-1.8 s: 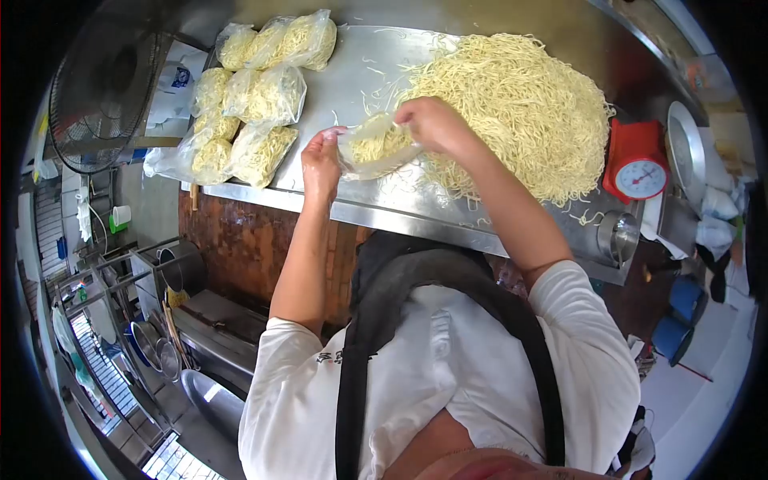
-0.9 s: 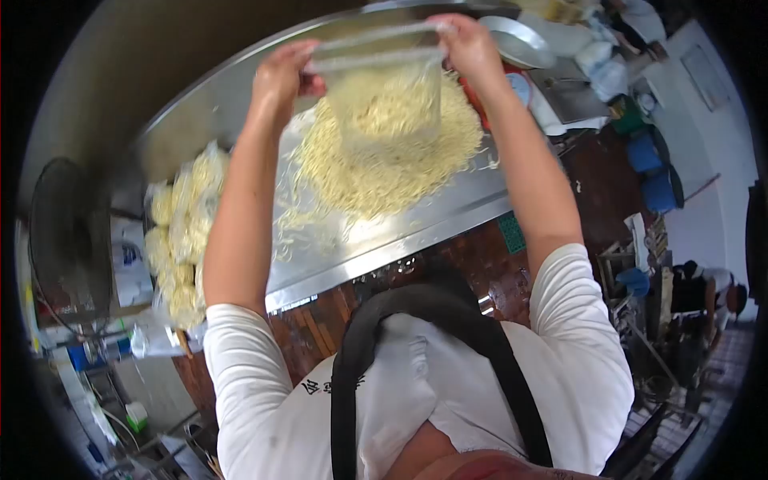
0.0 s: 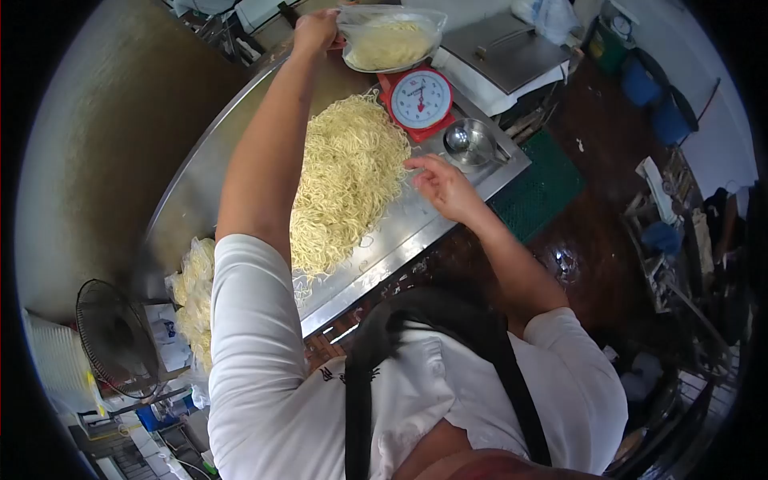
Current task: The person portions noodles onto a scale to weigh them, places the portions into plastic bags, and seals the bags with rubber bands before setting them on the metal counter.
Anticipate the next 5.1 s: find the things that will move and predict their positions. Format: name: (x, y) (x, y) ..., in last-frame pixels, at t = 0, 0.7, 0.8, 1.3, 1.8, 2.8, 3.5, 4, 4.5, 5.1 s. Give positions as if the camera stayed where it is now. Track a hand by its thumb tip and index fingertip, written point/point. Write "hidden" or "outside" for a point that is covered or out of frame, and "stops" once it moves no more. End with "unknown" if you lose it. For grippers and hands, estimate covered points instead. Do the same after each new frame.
clear plastic bag of noodles: (389, 42) (396, 43) (388, 45) (332, 262) (303, 305) (245, 269) (289, 292) (291, 295) (285, 276) (243, 228)
left hand: (337, 10)/(341, 14) (336, 28)/(340, 33) (313, 28)/(321, 34) (246, 261)/(255, 260) (258, 309)/(263, 304) (214, 315)/(221, 307) (269, 323)/(268, 319) (263, 320)/(263, 314) (233, 280)/(234, 280) (179, 295)/(183, 294)
right hand: (422, 182)/(409, 165) (402, 203)/(394, 184) (403, 182)/(404, 153) (287, 261)/(285, 253) (273, 334)/(255, 307) (217, 332)/(211, 326) (263, 318)/(257, 312) (273, 318)/(265, 314) (221, 276)/(224, 277) (224, 321)/(213, 307)

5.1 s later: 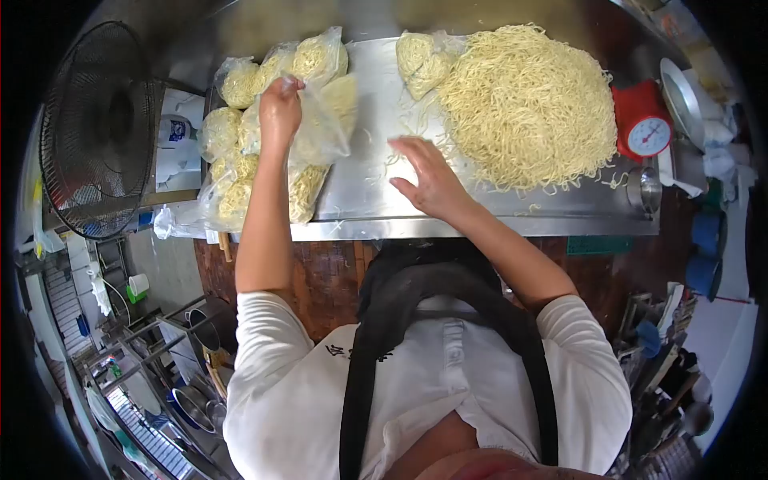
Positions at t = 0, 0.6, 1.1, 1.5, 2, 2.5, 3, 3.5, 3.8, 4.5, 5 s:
clear plastic bag of noodles: (324, 114) (402, 179) (386, 180) (404, 172) (395, 191) (428, 131) (401, 157) (416, 169) (413, 194) (430, 72) (440, 47)
clear plastic bag of noodles: (319, 59) (319, 59) (319, 59) (319, 59) (319, 59) (319, 59) (319, 59) (319, 59) (319, 59) (320, 57) (349, 82)
left hand: (295, 85)/(300, 87) (369, 146)/(378, 153) (380, 170)/(387, 163) (386, 158)/(392, 146) (366, 181)/(374, 182) (400, 145)/(414, 159) (398, 170)/(404, 166) (400, 163)/(407, 149) (408, 175)/(411, 161) (329, 71)/(310, 65) (323, 60)/(332, 65)
right hand: (394, 178)/(391, 146) (446, 182)/(452, 181) (388, 173)/(399, 151) (395, 183)/(407, 152) (409, 166)/(405, 165) (406, 184)/(399, 172) (406, 157)/(407, 147) (403, 166)/(406, 154) (415, 185)/(412, 166) (450, 51)/(449, 52) (475, 192)/(471, 161)

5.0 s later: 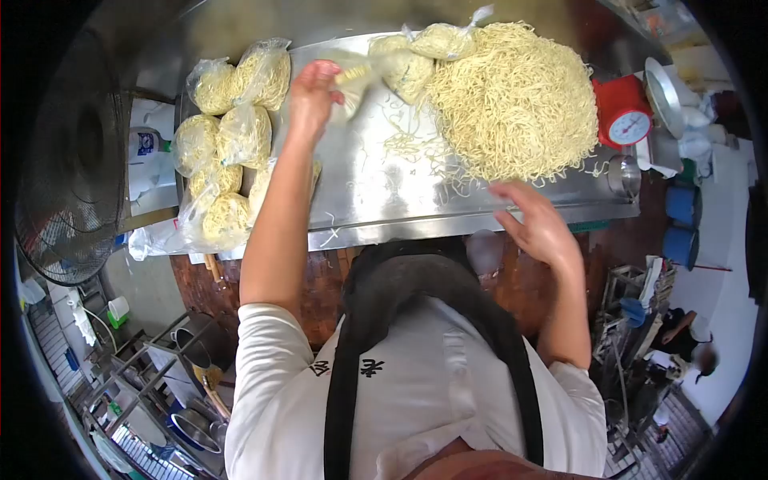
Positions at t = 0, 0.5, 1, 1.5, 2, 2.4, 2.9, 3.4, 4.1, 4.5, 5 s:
clear plastic bag of noodles: (344, 84) (408, 209) (420, 153) (442, 138) (410, 164) (412, 165) (396, 161) (401, 172) (402, 162) (403, 160) (393, 101)
left hand: (328, 61)/(337, 67) (400, 205)/(381, 155) (403, 127)/(417, 136) (343, 139)/(376, 147) (408, 179)/(425, 186) (413, 193)/(416, 200) (393, 176)/(406, 165) (403, 165)/(410, 159) (416, 183)/(419, 168) (419, 189)/(423, 181) (321, 155)/(285, 130)
right hand: (496, 203)/(493, 174) (406, 183)/(403, 174) (397, 178)/(408, 149) (409, 171)/(406, 163) (441, 211)/(427, 194) (436, 194)/(430, 195) (409, 169)/(411, 156) (412, 173)/(409, 166) (419, 184)/(432, 187) (421, 186)/(423, 194) (424, 122)/(425, 123)

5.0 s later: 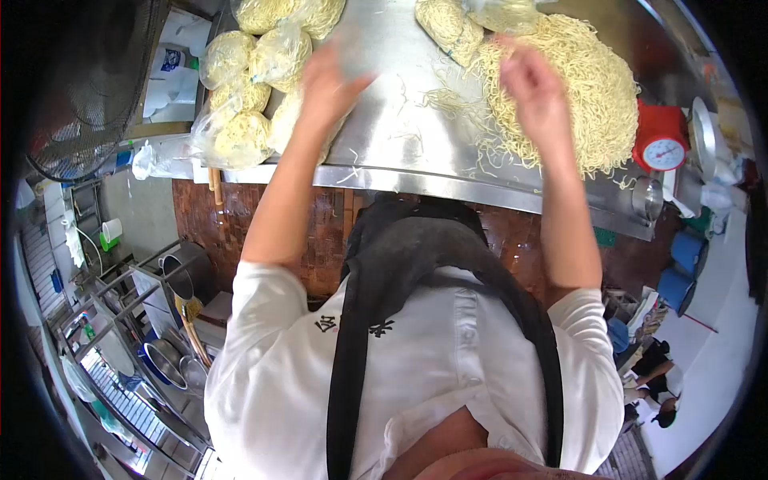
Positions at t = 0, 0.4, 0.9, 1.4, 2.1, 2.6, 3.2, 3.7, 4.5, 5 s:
clear plastic bag of noodles: (447, 54) (449, 1) stops
clear plastic bag of noodles: (292, 124) (330, 124) (434, 120) (442, 123) (442, 82) (432, 130) (433, 144) (454, 113) (502, 34) (502, 34)
clear plastic bag of noodles: (281, 56) (281, 56) (281, 56) (281, 56) (281, 56) (281, 56) (281, 56) (281, 56) (412, 115) (440, 126)
left hand: (368, 80)/(336, 47) (331, 86)/(333, 90) (410, 124)/(408, 104) (425, 98)/(423, 91) (459, 114)/(468, 121) (424, 120)/(432, 118) (438, 122)/(442, 114) (426, 90)/(422, 77) (400, 93)/(408, 77) (431, 89)/(436, 88)
right hand: (498, 64)/(495, 68) (387, 126)/(397, 82) (406, 122)/(401, 106) (424, 127)/(435, 113) (477, 141)/(467, 140) (440, 119)/(446, 100) (440, 138)/(438, 119) (481, 72)/(480, 76) (401, 110)/(413, 69) (450, 146)/(485, 89)

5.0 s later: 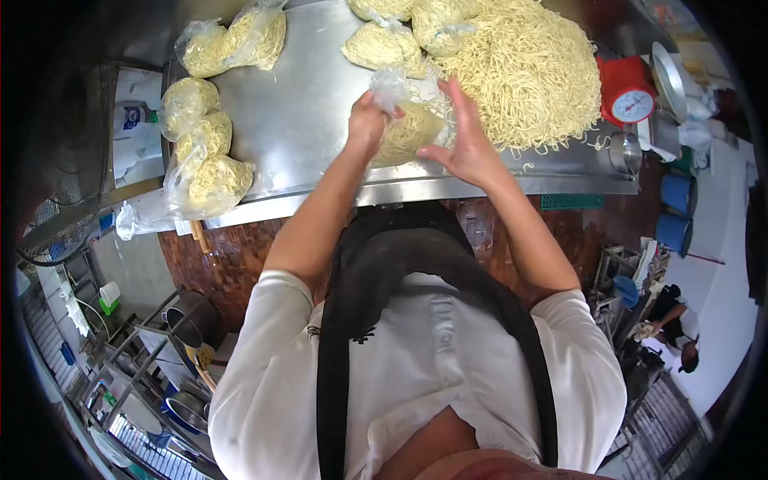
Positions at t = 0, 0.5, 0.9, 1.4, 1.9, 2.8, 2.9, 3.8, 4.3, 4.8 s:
clear plastic bag of noodles: (403, 130) (397, 153) (398, 137) (392, 150) (419, 92) (405, 151) (410, 155) (429, 141) (380, 4) (380, 4)
clear plastic bag of noodles: (256, 37) (256, 37) (256, 37) (256, 37) (256, 37) (256, 37) (256, 37) (256, 37) (262, 31) (331, 47)
left hand: (385, 98)/(390, 95) (393, 139)/(380, 111) (388, 116)/(395, 111) (360, 140)/(372, 143) (412, 108)/(431, 119) (399, 130)/(400, 114) (404, 132)/(404, 115) (433, 137)/(434, 135) (260, 31)/(242, 34) (288, 42)/(295, 43)
right hand: (414, 152)/(436, 88) (389, 137)/(393, 126) (388, 163)/(403, 122) (398, 121)/(394, 127) (434, 152)/(428, 147) (412, 132)/(409, 112) (417, 136)/(413, 116) (436, 130)/(441, 130) (474, 134)/(474, 125) (381, 113)/(401, 59)

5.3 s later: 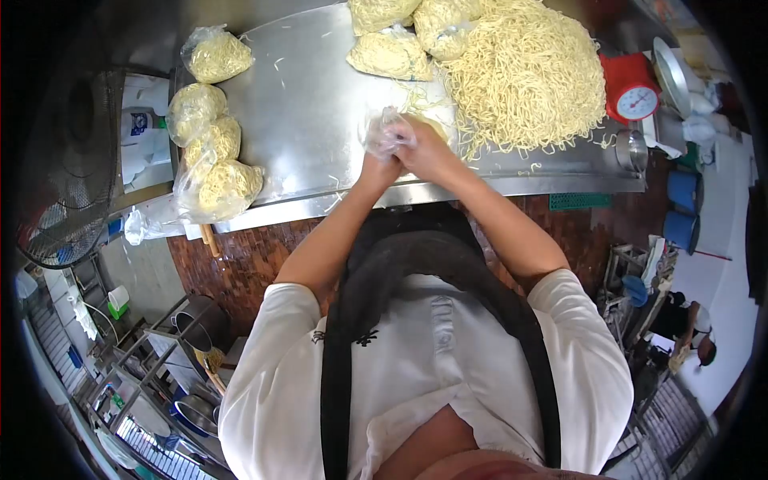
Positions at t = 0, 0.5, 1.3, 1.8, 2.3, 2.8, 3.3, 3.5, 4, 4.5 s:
clear plastic bag of noodles: (410, 134) (391, 143) (401, 146) (422, 97) (405, 139) (408, 139) (412, 133) (441, 115) outside outside
left hand: (407, 144)/(402, 126) (407, 120)/(402, 108) (379, 131)/(377, 124) (409, 112)/(426, 121) (392, 139)/(401, 131) (391, 130)/(387, 110) (427, 139)/(431, 134) (449, 82)/(452, 82) (238, 28)/(213, 25) (211, 35)/(211, 39)
right hand: (391, 145)/(389, 122) (391, 160)/(404, 134) (385, 141)/(394, 133) (411, 146)/(410, 137) (407, 121)/(404, 114) (404, 136)/(397, 120) (433, 132)/(434, 130) (461, 68)/(462, 71) (421, 126)/(410, 119) (369, 129)/(365, 116)

